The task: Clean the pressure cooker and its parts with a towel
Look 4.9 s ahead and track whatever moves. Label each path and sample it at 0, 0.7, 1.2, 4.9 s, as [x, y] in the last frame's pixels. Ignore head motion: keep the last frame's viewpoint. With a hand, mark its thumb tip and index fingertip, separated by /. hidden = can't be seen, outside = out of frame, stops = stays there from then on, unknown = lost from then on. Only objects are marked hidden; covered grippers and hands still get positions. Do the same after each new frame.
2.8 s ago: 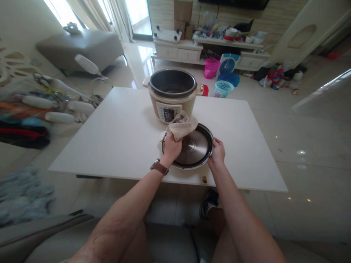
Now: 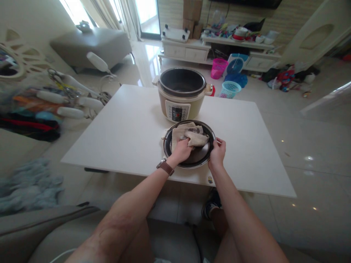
beige patterned towel: [189, 136] [193, 144] [183, 127] [198, 138]
left hand: [191, 145]/[195, 143] [188, 147]/[192, 147] [181, 135]/[184, 132] [190, 140]/[191, 137]

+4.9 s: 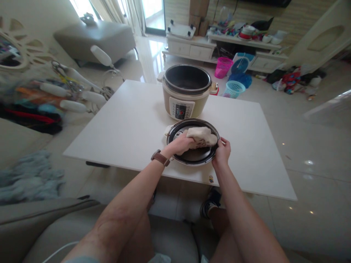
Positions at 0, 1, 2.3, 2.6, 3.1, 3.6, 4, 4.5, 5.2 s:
beige patterned towel: [201, 137] [203, 122] [208, 132] [208, 135] [217, 140] stops
round pressure cooker lid: [193, 142] [188, 146] [207, 149] [213, 149] [211, 149] [213, 148] stops
left hand: [193, 138]/[194, 135] [186, 120]/[200, 121] [186, 128]/[185, 135] [190, 132]/[191, 138] [190, 133]/[189, 138] [195, 140]/[192, 137] [195, 139]/[191, 136] stops
right hand: [219, 139]/[220, 138] [223, 134]/[211, 130] [201, 143]/[201, 133] [202, 150]/[199, 138] [225, 143]/[224, 137] [218, 151]/[214, 139] [215, 154]/[210, 145] [213, 153]/[209, 148] [213, 156]/[209, 143]

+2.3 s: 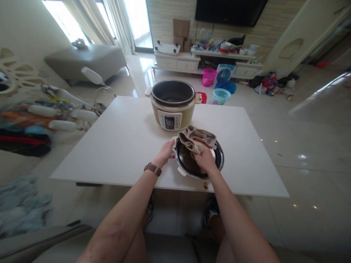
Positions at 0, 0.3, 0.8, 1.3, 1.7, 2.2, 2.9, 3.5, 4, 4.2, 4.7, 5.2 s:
beige patterned towel: [197, 140] [198, 142] [207, 146] [209, 144] [208, 145] [208, 145] [207, 145] [207, 151] [210, 142] [205, 146] [206, 149] [202, 149]
round pressure cooker lid: [199, 156] [205, 156] [202, 155] [205, 155] stops
left hand: [177, 138]/[177, 145] [181, 141]/[183, 147] [181, 142]/[181, 147] [186, 149]/[183, 145] [186, 147]/[183, 145] [186, 148]/[183, 145] [187, 146]/[184, 145] [185, 140]/[184, 145] stops
right hand: [192, 151]/[191, 142] [194, 157]/[190, 146] [214, 149]/[213, 142] [210, 157]/[204, 146] [207, 160]/[201, 151] [205, 160]/[201, 155] [206, 162]/[200, 150] [208, 148]/[207, 143] [208, 153]/[205, 144] [204, 162]/[199, 152] [206, 161]/[203, 157] [205, 159]/[202, 156]

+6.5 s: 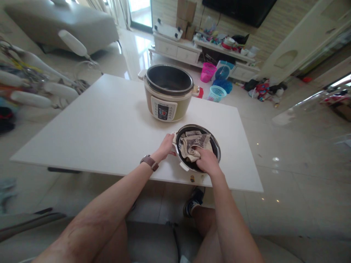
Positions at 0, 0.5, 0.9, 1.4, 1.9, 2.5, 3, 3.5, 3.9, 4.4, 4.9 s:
beige patterned towel: [195, 144] [196, 143] [197, 142] [196, 142] [194, 143] [196, 149] [196, 145] [213, 135] [198, 140] stops
right hand: [199, 159]/[192, 153] [199, 157]/[191, 148] [199, 155]/[193, 146] [196, 155]/[189, 145] [196, 150]/[193, 147] [202, 159]/[196, 156] [200, 159]/[194, 155] [212, 144]/[212, 134] [196, 154]/[190, 143] stops

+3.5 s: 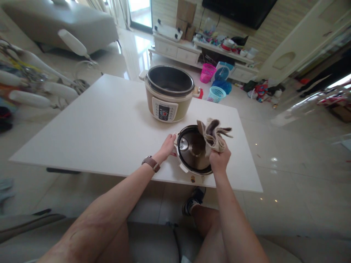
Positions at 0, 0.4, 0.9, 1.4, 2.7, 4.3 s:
beige patterned towel: [213, 136] [198, 140] [198, 140] [198, 140] [198, 140] [196, 142]
right hand: [213, 144]/[213, 134] [196, 154]/[191, 143] [196, 155]/[190, 144] [196, 155]/[190, 144] [195, 155]/[189, 144] [194, 157]/[188, 148]

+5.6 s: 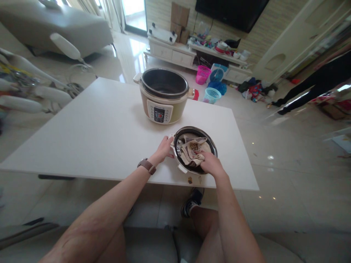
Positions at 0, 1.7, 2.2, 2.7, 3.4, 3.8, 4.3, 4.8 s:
beige patterned towel: [194, 150] [144, 134] [116, 147] stops
round pressure cooker lid: [195, 150] hidden hidden [202, 151] [211, 144] [222, 134] [225, 128] [223, 129]
right hand: [200, 162]/[194, 153] [143, 126]/[141, 121] [133, 136]/[136, 133] [227, 158]/[233, 159] [223, 155]/[220, 153] [231, 145]/[230, 141] [234, 134]/[232, 133] [237, 132]/[240, 131]

